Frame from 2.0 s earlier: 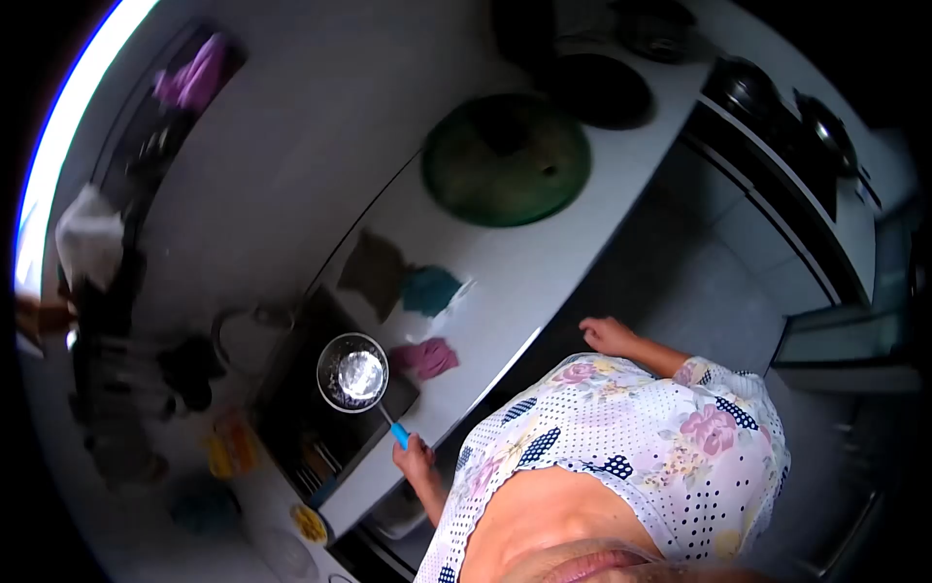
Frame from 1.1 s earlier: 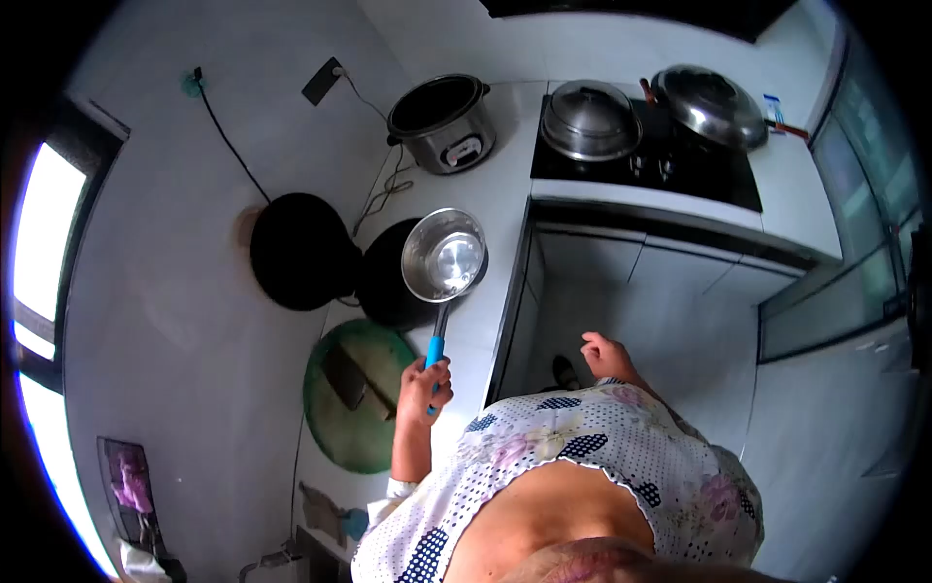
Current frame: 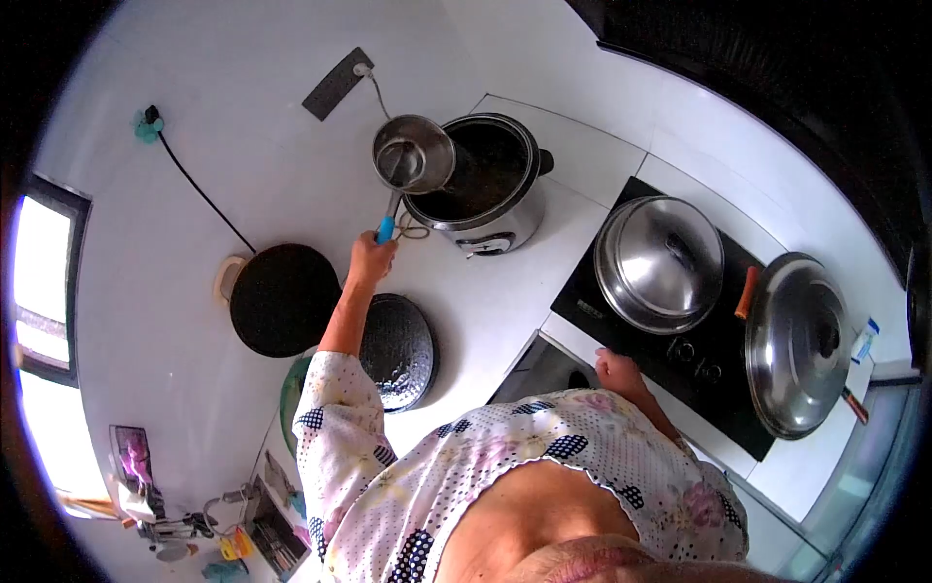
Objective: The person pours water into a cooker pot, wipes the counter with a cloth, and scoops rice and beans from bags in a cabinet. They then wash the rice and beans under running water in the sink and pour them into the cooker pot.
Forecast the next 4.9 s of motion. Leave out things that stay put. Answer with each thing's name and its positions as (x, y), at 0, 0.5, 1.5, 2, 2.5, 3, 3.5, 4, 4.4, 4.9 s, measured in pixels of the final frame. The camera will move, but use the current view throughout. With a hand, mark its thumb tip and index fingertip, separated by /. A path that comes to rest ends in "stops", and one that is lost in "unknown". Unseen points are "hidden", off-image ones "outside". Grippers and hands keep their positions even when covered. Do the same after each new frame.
steel saucepan with blue handle: (412, 156) (398, 135) (339, 371) (326, 570) outside outside (317, 572) (290, 548) stops
teal cloth: (299, 503) (299, 503) (299, 503) (299, 503) (299, 503) (296, 501) (362, 514) (435, 445) (420, 395) (385, 497)
left hand: (392, 241)/(387, 249) (377, 246)/(361, 237) (385, 477)/(391, 467) outside outside outside outside outside stops
right hand: (600, 364)/(600, 353) (583, 347)/(579, 338) (528, 303)/(534, 280) (463, 400)/(457, 387) (376, 515)/(376, 511) (302, 510)/(295, 507) (362, 518)/(360, 517) (437, 437)/(440, 427) (429, 402)/(425, 386) (394, 500)/(389, 496)

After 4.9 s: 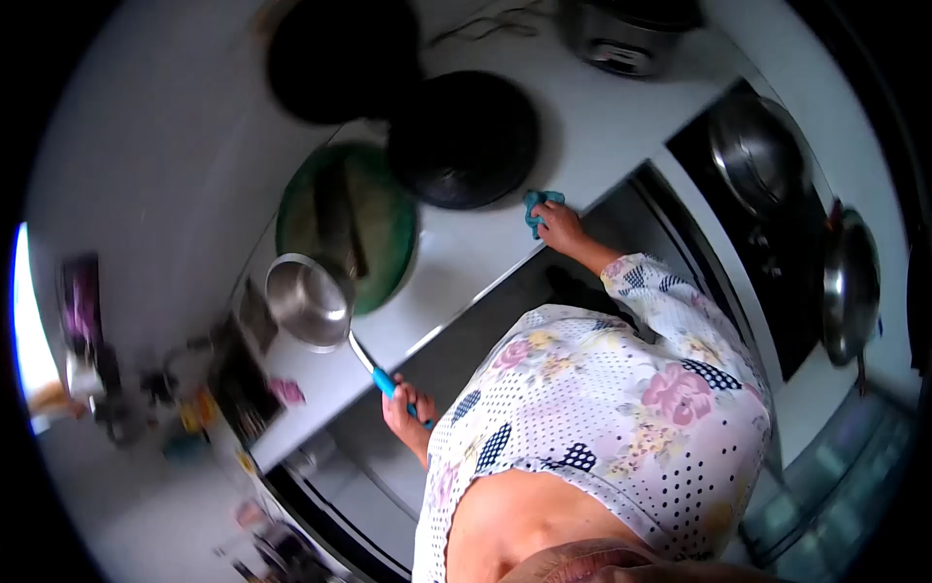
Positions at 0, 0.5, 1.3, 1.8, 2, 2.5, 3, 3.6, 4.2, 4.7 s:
steel saucepan with blue handle: (309, 303) (359, 409) (332, 430) (262, 405) (247, 395) (236, 387) (232, 374) (253, 340) stops
teal cloth: (540, 208) (460, 223) (370, 167) (421, 122) stops
metal ladle: hidden hidden hidden (52, 294) (52, 294) (62, 216) (71, 352) (301, 273) (340, 411) (400, 522)
left hand: (397, 389)/(400, 378) (462, 450)/(457, 444) (423, 507)/(419, 498) (313, 493)/(317, 487) (285, 477)/(291, 477) (272, 475)/(277, 474) (252, 436)/(260, 427) (270, 394)/(275, 384) (400, 487)/(402, 479) (437, 554)/(444, 552)
right hand: (542, 222)/(538, 213) (462, 251)/(452, 241) (348, 195)/(339, 186) (156, 219)/(157, 212) (50, 309)/(55, 295) unknown

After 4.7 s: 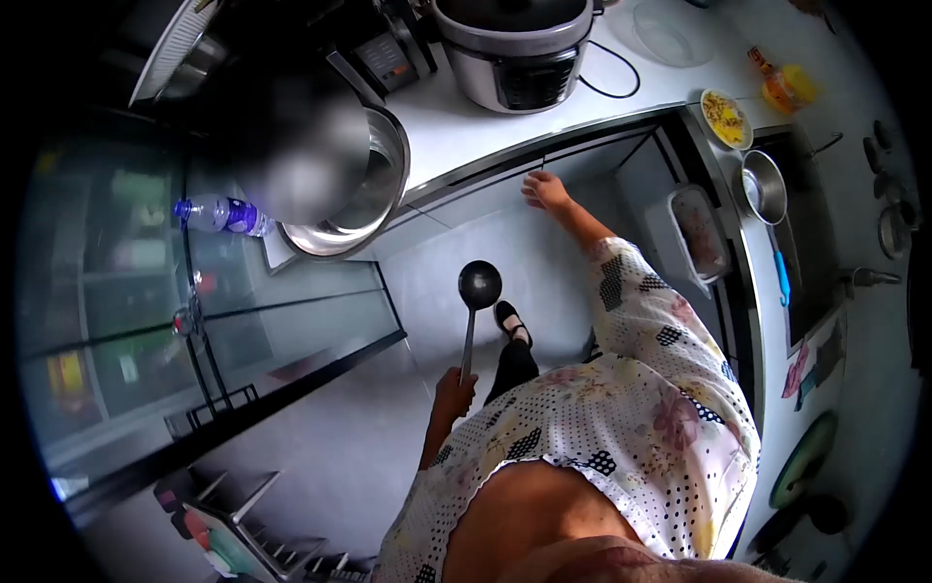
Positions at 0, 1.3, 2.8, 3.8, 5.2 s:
metal ladle: (479, 284) (549, 194) (482, 216) (515, 170) (511, 170)
black-framed cabinet door: (473, 198) (438, 277) stops
left hand: (477, 376)/(470, 378) (515, 273)/(512, 273) (502, 274)/(501, 273) (513, 228)/(508, 223) (512, 200)/(511, 199)
right hand: (525, 180)/(526, 176) (464, 312)/(454, 323) (521, 172)/(523, 173) (529, 173)/(529, 172) (539, 180)/(532, 180)

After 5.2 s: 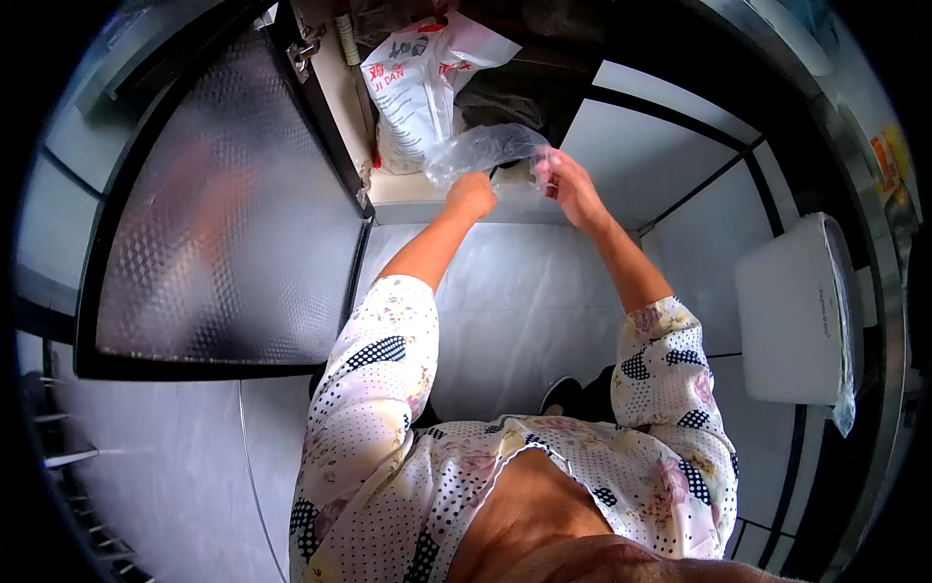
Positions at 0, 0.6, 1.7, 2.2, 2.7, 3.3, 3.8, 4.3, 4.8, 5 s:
metal ladle: (505, 154) (510, 158) (492, 132) (490, 133) (489, 143) (483, 156) (534, 216) (691, 203) (669, 201) (658, 197)
clear plastic bag of rice: (495, 157) (522, 174) (513, 143) (518, 144) (521, 160) (522, 166) (500, 151) stops
left hand: (481, 196)/(480, 197) (479, 195)/(477, 201) (465, 171)/(462, 175) (458, 173)/(455, 177) (435, 185)/(433, 191) (409, 220)/(416, 225) (382, 339)/(380, 353) (473, 300)/(501, 254) (490, 249)/(527, 223) (488, 242)/(519, 223)
right hand: (556, 158)/(541, 156) (536, 196)/(541, 201) (550, 152)/(563, 117) (569, 159)/(570, 136) (583, 153)/(578, 133) (560, 171)/(550, 149) (619, 150)/(615, 122) (745, 200)/(748, 176) unknown

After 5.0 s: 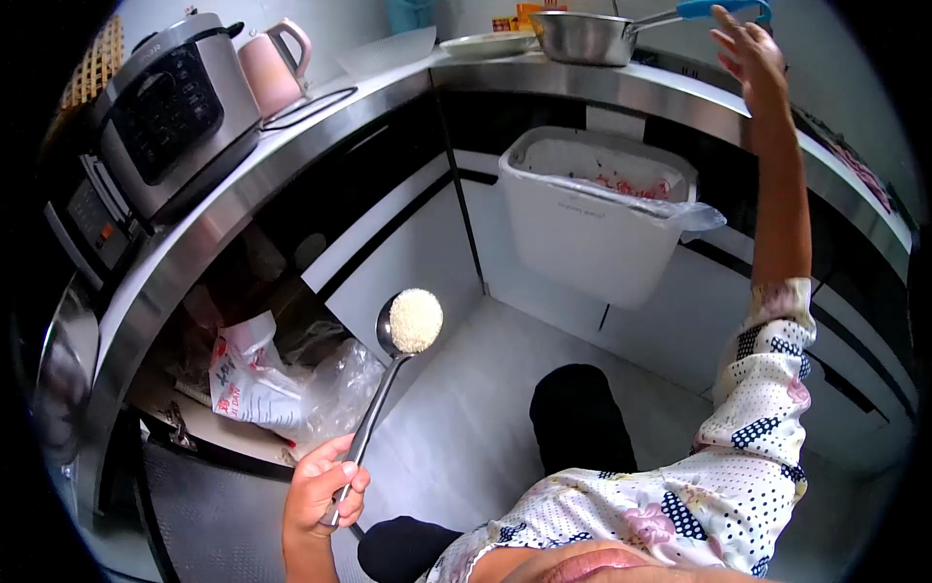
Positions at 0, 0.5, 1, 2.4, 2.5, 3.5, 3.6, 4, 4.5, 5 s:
steel saucepan with blue handle: (582, 36) (480, 49) (457, 378) (378, 325) (376, 327) (520, 31) (561, 53) (493, 77) stops
metal ladle: (409, 322) (367, 355) (327, 399) (378, 331) (374, 325) (319, 327) (323, 329) (319, 361) (252, 412) (248, 431)
clear plastic bag of rice: (338, 391) (338, 391) (338, 391) (338, 391) (338, 391) (338, 391) (338, 391) (338, 391) (338, 391) (319, 410)
left hand: (350, 468)/(359, 437) (348, 500)/(351, 469) (325, 544)/(333, 516) (362, 503)/(348, 469) (359, 502)/(344, 468) (355, 522)/(337, 490) (361, 522)/(341, 489) (373, 540)/(354, 505) (337, 562)/(315, 533) (326, 569)/(309, 546)
right hand: (718, 24)/(728, 23) outside (472, 327)/(483, 329) (478, 280)/(468, 288) (473, 279)/(464, 286) outside outside (670, 38)/(658, 37) (408, 401)/(365, 359) (336, 418)/(336, 410)

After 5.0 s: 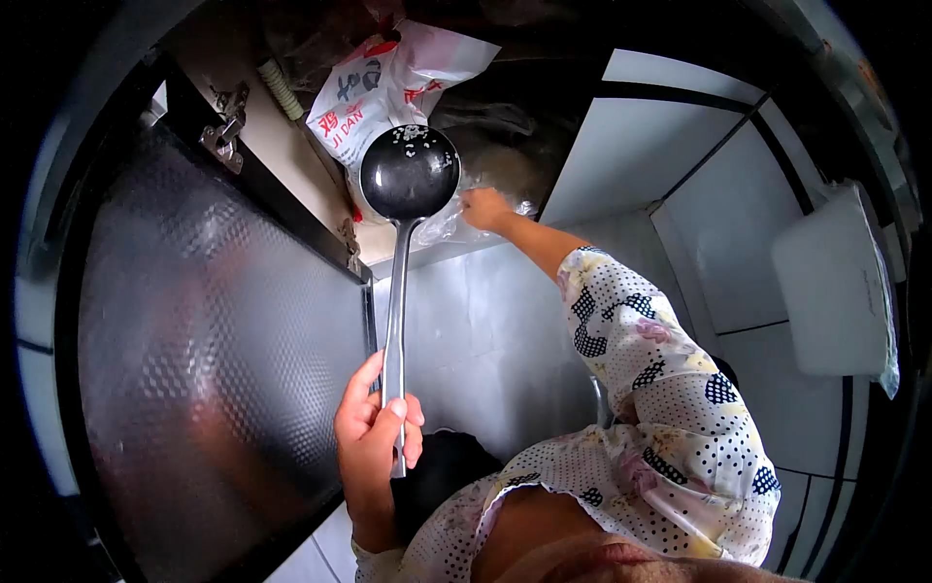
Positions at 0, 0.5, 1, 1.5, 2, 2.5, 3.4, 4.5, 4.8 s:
metal ladle: (409, 173) (400, 177) (401, 180) (405, 179) (435, 177) (505, 128) hidden hidden hidden
clear plastic bag of rice: (473, 197) (481, 144) (476, 130) stops
left hand: (399, 405)/(386, 358) (383, 392)/(375, 350) (386, 392)/(378, 349) (383, 389)/(375, 346) (398, 365)/(397, 321) (498, 196)/(499, 193) (530, 145)/(532, 142) (533, 136)/(531, 137) (528, 149)/(525, 149)
right hand: (464, 211)/(468, 203) (468, 89)/(465, 67) (516, 131)/(525, 116) (608, 165)/(546, 110) (514, 221)/(512, 190) (615, 384)/(594, 347) (640, 378)/(625, 349) (652, 384)/(636, 356) (659, 392)/(643, 362)

